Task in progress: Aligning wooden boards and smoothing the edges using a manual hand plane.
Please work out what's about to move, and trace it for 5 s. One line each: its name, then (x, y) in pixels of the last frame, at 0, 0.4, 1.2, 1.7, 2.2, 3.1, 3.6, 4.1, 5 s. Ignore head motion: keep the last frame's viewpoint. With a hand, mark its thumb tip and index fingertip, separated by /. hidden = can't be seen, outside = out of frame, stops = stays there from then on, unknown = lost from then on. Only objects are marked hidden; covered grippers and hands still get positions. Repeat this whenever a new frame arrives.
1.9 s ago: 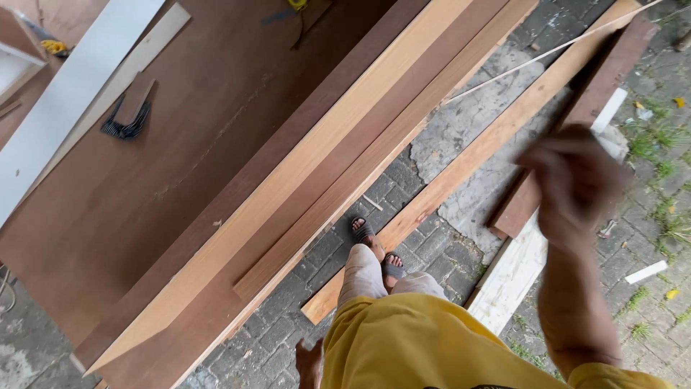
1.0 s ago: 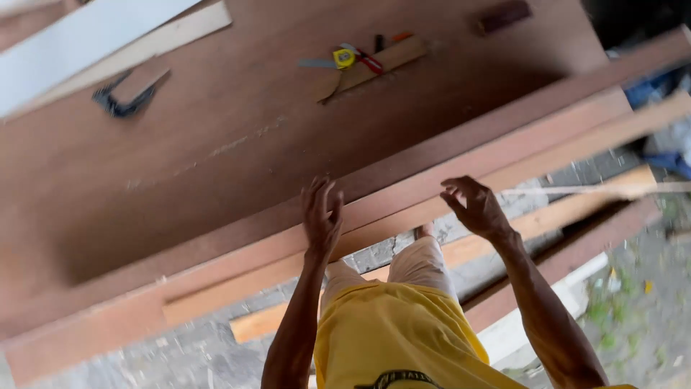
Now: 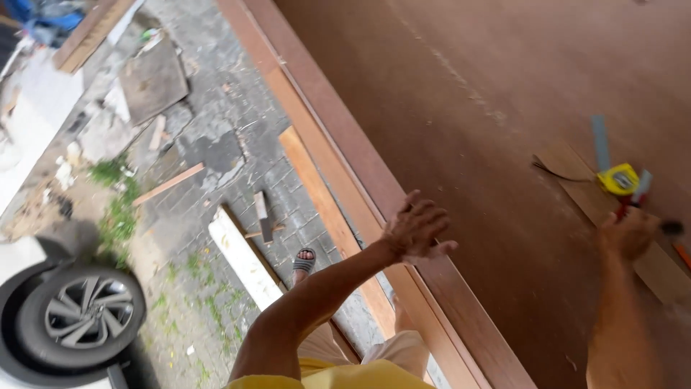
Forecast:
long wood-grain panel with raised side: (383, 194) (383, 194) (383, 194) (383, 194) (383, 194) (293, 136) (338, 143) (348, 155) (319, 195)
left hand: (455, 242)/(446, 223) (451, 252)/(450, 227) (453, 246)/(449, 225) (458, 242)/(449, 221) (454, 250)/(447, 230) (296, 57)/(291, 70) (284, 59)/(286, 59) (264, 208)/(267, 207) (274, 214)/(286, 211)
right hand: (606, 214)/(621, 209) (644, 229)/(646, 227) (687, 245)/(689, 241) (662, 250)/(672, 249) unknown

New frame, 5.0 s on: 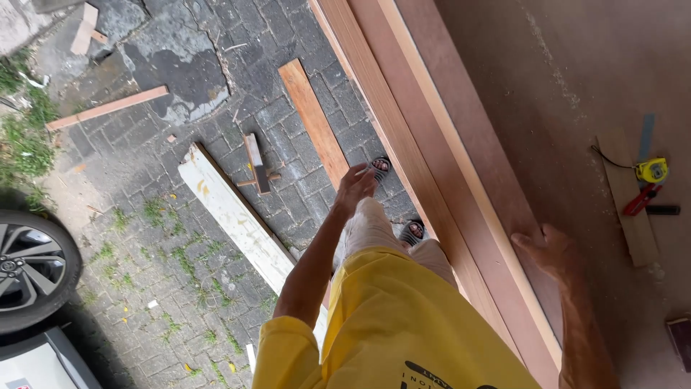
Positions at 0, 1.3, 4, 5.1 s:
long wood-grain panel with raised side: (475, 162) (493, 229) (501, 223) (461, 103)
left hand: (371, 172)/(367, 168) (402, 113)/(398, 114) unknown
right hand: (513, 238)/(534, 241) (459, 255)/(476, 267) (469, 237)/(465, 263) (413, 143)/(430, 137)

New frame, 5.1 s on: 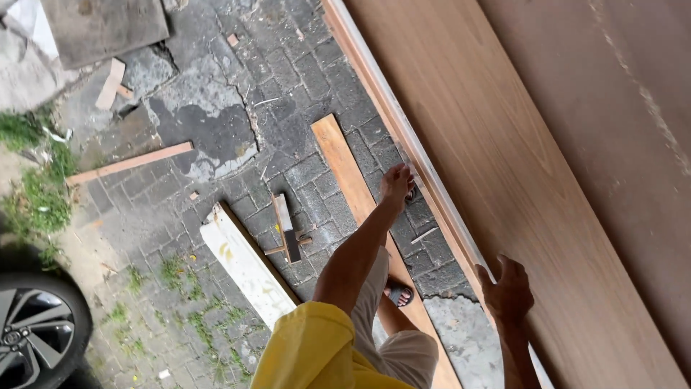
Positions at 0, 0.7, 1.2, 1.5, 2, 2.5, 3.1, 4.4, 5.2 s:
long wood-grain panel with raised side: (529, 205) (483, 125) (485, 121) (490, 128) (567, 220) (619, 364) (614, 385) (595, 290) (515, 158)
left hand: (407, 168)/(408, 166) (407, 140)/(408, 140) (408, 139)/(408, 142) (407, 139)/(408, 144) (410, 159)/(410, 153) (535, 348)/(555, 331) (522, 353)/(538, 350) (488, 325)/(491, 311) (433, 110)/(416, 110)
right hand: (478, 266)/(499, 257) (453, 210)/(464, 211) (452, 206)/(460, 206) (448, 209)/(455, 201) (464, 223)/(480, 208) outside outside outside (454, 203)/(464, 196)

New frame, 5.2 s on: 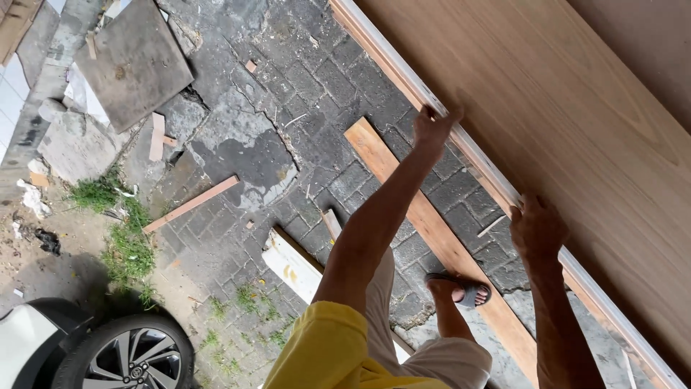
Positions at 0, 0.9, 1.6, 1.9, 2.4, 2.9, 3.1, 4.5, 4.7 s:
long wood-grain panel with raised side: (583, 140) (600, 183) (593, 203) (615, 224) (643, 235) (650, 243) (603, 202) (579, 173) (567, 152)
left hand: (465, 110)/(443, 111) (447, 120)/(433, 115) (448, 102)/(436, 99) (453, 104)/(442, 99) unknown
right hand: (511, 210)/(522, 200) (519, 218)/(522, 202) (644, 356)/(629, 349) (667, 343)/(636, 360) (649, 329)/(639, 354) (642, 333)/(642, 356) (619, 316)/(618, 334) unknown

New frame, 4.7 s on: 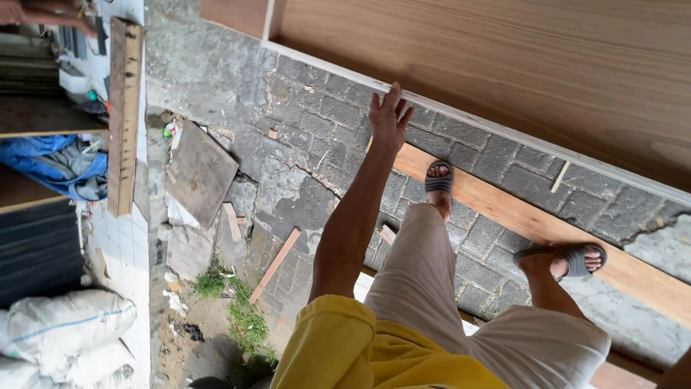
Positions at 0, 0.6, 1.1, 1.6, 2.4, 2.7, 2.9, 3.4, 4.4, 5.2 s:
long wood-grain panel with raised side: (551, 70) (527, 66) outside outside outside outside outside (536, 89) stops
left hand: (399, 83)/(375, 97) (398, 87)/(372, 90) (402, 128)/(393, 106) outside outside outside outside outside outside outside

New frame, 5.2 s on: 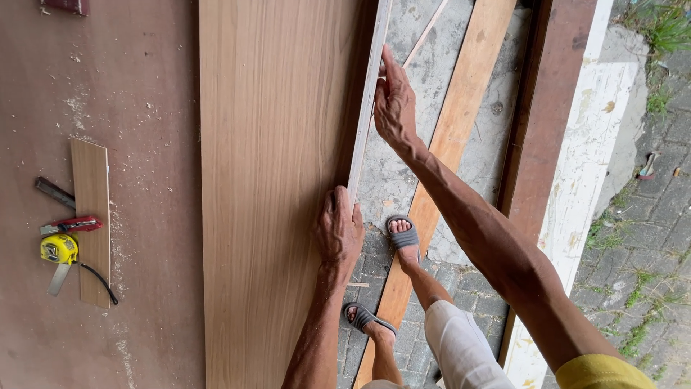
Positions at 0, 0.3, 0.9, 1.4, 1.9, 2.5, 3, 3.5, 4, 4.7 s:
orange carpenter's pencil: hidden hidden (346, 323) outside hidden hidden hidden hidden outside outside
left hand: (357, 204)/(345, 198) (355, 212)/(338, 201) outside/(305, 370) outside outside outside outside outside outside outside
right hand: (388, 82)/(388, 48) (386, 88)/(389, 57) (348, 310)/(341, 285) outside/(345, 366) outside outside outside outside outside outside

